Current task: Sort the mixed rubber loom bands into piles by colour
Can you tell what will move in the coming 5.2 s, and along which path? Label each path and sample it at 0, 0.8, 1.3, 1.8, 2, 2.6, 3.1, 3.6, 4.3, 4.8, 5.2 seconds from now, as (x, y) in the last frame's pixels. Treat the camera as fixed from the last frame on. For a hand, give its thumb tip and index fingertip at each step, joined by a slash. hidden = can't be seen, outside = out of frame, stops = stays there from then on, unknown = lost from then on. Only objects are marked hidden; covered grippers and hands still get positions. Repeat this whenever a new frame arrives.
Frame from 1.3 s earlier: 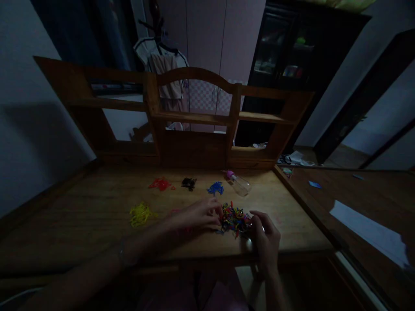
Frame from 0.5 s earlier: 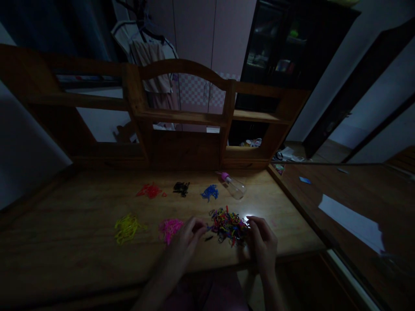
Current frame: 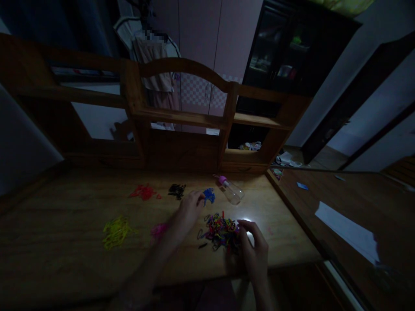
left hand: (202, 201)/(207, 200) (198, 245)/(206, 236) (197, 246)/(204, 245) (198, 247)/(205, 247) (198, 247)/(205, 247) (197, 248)/(204, 248) (197, 247)/(203, 246) stops
right hand: (243, 228)/(240, 225) (217, 192)/(215, 189) (210, 201)/(204, 198) (218, 221)/(215, 223) (226, 223)/(219, 227) (213, 218)/(210, 218) (211, 219)/(207, 216) (210, 235)/(208, 231) (224, 203)/(222, 201) (228, 245)/(223, 241) (230, 244)/(225, 240)

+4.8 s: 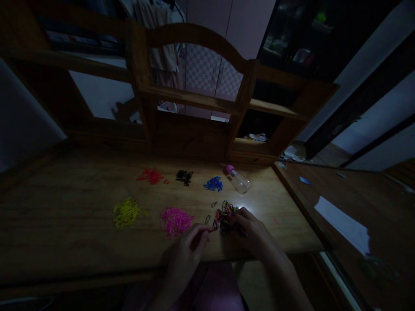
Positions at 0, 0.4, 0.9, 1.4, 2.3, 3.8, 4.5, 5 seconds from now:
bunch of blue loom bands: hidden hidden hidden (232, 220) (219, 224) stops
left hand: (207, 233)/(211, 231) (207, 233)/(212, 229) (206, 232)/(211, 231) (232, 225)/(235, 216) (220, 226)/(218, 225) (219, 226)/(217, 222) stops
right hand: (235, 231)/(231, 227) (236, 231)/(232, 227) (240, 224)/(239, 223) (234, 223)/(234, 222) (236, 231)/(234, 229) (236, 230)/(232, 227) (247, 218)/(244, 216) (245, 225)/(243, 225)

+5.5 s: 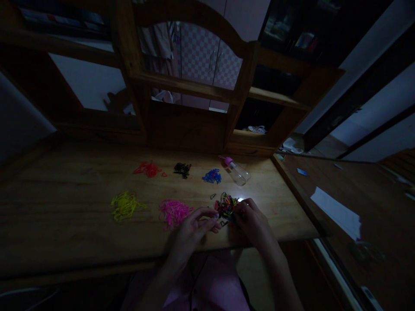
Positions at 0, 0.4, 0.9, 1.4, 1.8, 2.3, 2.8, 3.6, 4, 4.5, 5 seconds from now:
bunch of blue loom bands: (217, 213) (217, 215) (216, 215) (217, 215) (216, 215) (216, 214) (216, 214) (227, 213) (223, 220) (209, 180) hidden
left hand: (216, 217)/(216, 213) (216, 218)/(216, 214) (217, 218)/(216, 214) (217, 218)/(217, 214) (217, 218)/(217, 215) (215, 216)/(219, 213) (215, 216)/(218, 213) (219, 220)/(224, 214) (218, 217)/(223, 213) (203, 171)/(213, 172) (216, 170)/(215, 170)
right hand: (239, 214)/(237, 213) (245, 210)/(243, 209) (238, 214)/(228, 211) (236, 212)/(231, 209) (236, 210)/(234, 209) (237, 206)/(238, 207) (240, 204)/(240, 204) (233, 216)/(231, 212) (230, 225)/(224, 214) (270, 202)/(260, 206) (267, 204)/(259, 208)

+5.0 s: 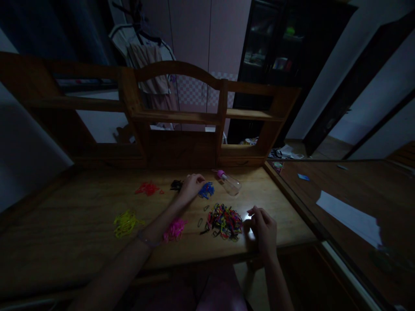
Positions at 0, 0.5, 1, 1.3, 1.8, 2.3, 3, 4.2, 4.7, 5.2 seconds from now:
red loom band: hidden hidden hidden hidden (192, 199) (155, 230) (147, 232) (162, 187) hidden hidden
left hand: (207, 183)/(207, 183) (208, 187)/(207, 186) (206, 187)/(207, 185) (206, 186)/(206, 185) (190, 196)/(189, 199) (146, 231)/(149, 232) (139, 235)/(144, 235) (164, 190)/(163, 190) (163, 191)/(163, 192) (185, 200)/(187, 196)

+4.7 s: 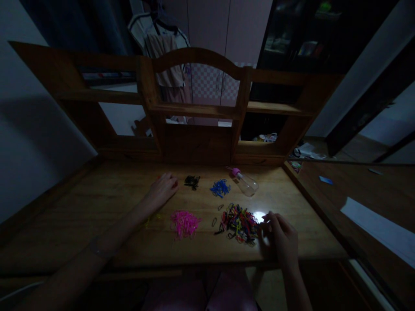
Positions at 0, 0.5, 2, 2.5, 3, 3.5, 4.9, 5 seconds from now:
black loom band: (214, 221) (214, 221) hidden hidden hidden (195, 181) hidden hidden
black loom band: (218, 232) (218, 232) (218, 232) (209, 213) (202, 196) (196, 182) hidden hidden
left hand: (177, 186)/(177, 186) (200, 197)/(201, 193) (214, 222)/(222, 223) (217, 229)/(224, 232) (214, 228)/(225, 227) (196, 184)/(198, 184) (217, 207)/(217, 205) (217, 207)/(217, 206)

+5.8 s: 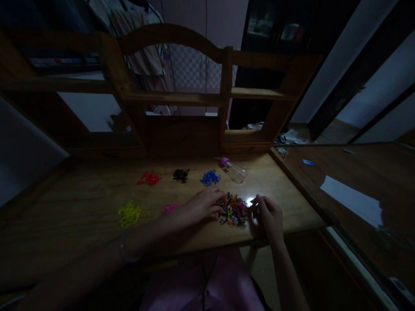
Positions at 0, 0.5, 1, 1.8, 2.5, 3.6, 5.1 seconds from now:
left hand: (222, 208)/(224, 204) (220, 208)/(220, 208) (223, 202)/(222, 206) (225, 203)/(222, 204) (216, 200)/(217, 200) (217, 210)/(218, 212) (177, 173)/(178, 173)

